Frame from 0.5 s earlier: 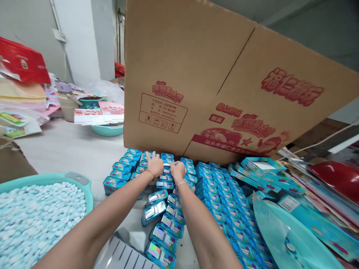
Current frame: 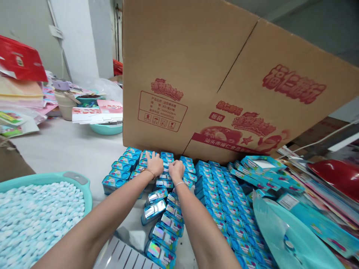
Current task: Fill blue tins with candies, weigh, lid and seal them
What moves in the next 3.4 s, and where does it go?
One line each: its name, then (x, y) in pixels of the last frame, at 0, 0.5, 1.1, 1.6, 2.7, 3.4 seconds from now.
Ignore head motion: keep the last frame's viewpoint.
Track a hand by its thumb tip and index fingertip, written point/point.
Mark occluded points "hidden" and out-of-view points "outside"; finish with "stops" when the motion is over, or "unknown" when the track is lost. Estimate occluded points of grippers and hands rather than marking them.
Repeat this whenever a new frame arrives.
holographic sticker sheet: (125, 258) (125, 258) (125, 258) outside outside outside
left hand: (161, 164)/(161, 163) (160, 166)/(161, 164) (140, 216)/(145, 188) outside unknown
right hand: (174, 164)/(171, 166) (174, 166)/(172, 163) outside/(207, 265) outside outside outside

